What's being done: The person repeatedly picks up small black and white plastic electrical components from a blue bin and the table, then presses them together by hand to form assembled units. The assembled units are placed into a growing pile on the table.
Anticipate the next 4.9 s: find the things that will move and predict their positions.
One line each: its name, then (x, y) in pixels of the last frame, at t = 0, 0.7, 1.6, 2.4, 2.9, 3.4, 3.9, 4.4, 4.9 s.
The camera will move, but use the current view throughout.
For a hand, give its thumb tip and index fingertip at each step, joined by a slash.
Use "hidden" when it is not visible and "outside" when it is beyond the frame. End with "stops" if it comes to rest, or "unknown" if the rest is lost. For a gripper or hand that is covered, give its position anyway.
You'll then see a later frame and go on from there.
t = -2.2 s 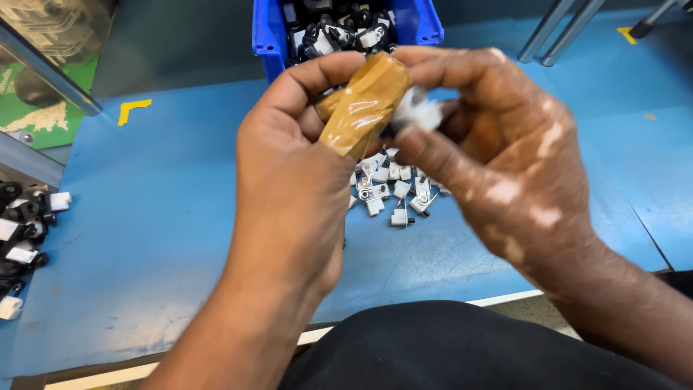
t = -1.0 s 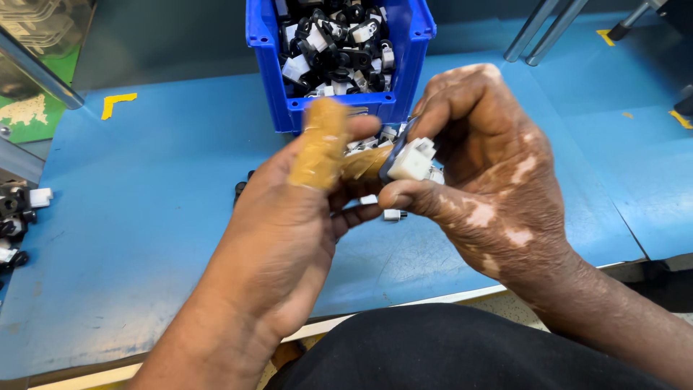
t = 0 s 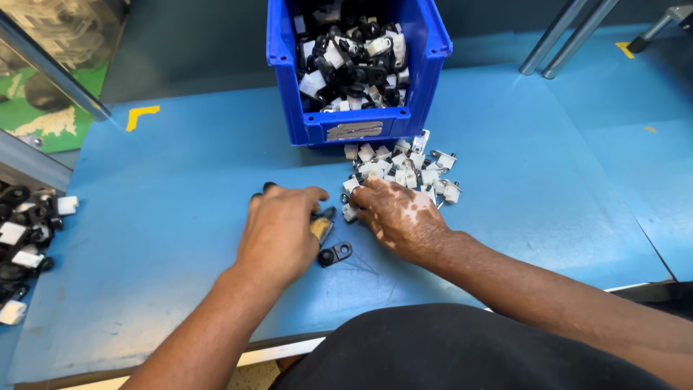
white plastic connector with metal tab: hidden (380, 263) (423, 190) (400, 175) (402, 161) (394, 119) (405, 127) (456, 99) (488, 99)
black oval rubber piece: hidden hidden (379, 183) (380, 202) (366, 163) (386, 145) (386, 178) (409, 135) (414, 120)
left hand: (310, 227)/(325, 199) (322, 226)/(320, 210) (359, 197)/(377, 177) (359, 197)/(386, 180) (355, 171)/(383, 168) (365, 167)/(368, 114) (376, 144)/(379, 95) (385, 146)/(377, 101) (399, 90)/(387, 46)
right hand: (363, 222)/(357, 201) (384, 274)/(377, 251) (402, 194)/(409, 194) (404, 189)/(399, 168) (414, 182)/(410, 151) (401, 138)/(395, 126) (408, 163)/(425, 106) (424, 130)/(462, 80) (428, 97)/(441, 87)

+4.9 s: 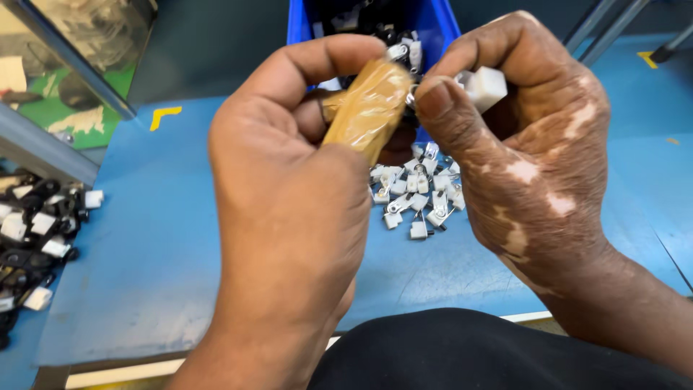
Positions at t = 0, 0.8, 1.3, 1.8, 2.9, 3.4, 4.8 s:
white plastic connector with metal tab: (483, 88) (453, 119) (432, 138) (393, 94) hidden hidden hidden
black oval rubber piece: (412, 108) (441, 99) (418, 128) (383, 86) hidden hidden hidden
white plastic connector with metal tab: hidden hidden hidden hidden (400, 178) (388, 150) (469, 104)
black oval rubber piece: hidden hidden hidden hidden (332, 191) (358, 153) (434, 125)
black oval rubber piece: hidden hidden hidden hidden (367, 228) (374, 243) (374, 243)
left hand: (396, 78)/(386, 37) (401, 151)/(396, 105) (382, 129)/(389, 117) (270, 154)/(260, 145) (321, 177)/(332, 166) (345, 165)/(367, 157) (415, 128)/(403, 105)
right hand: (423, 85)/(440, 78) (418, 167)/(484, 97) (414, 174)/(452, 125) (388, 132)/(400, 87) (396, 188)/(384, 175) (401, 163)/(398, 136) (428, 111)/(467, 49)

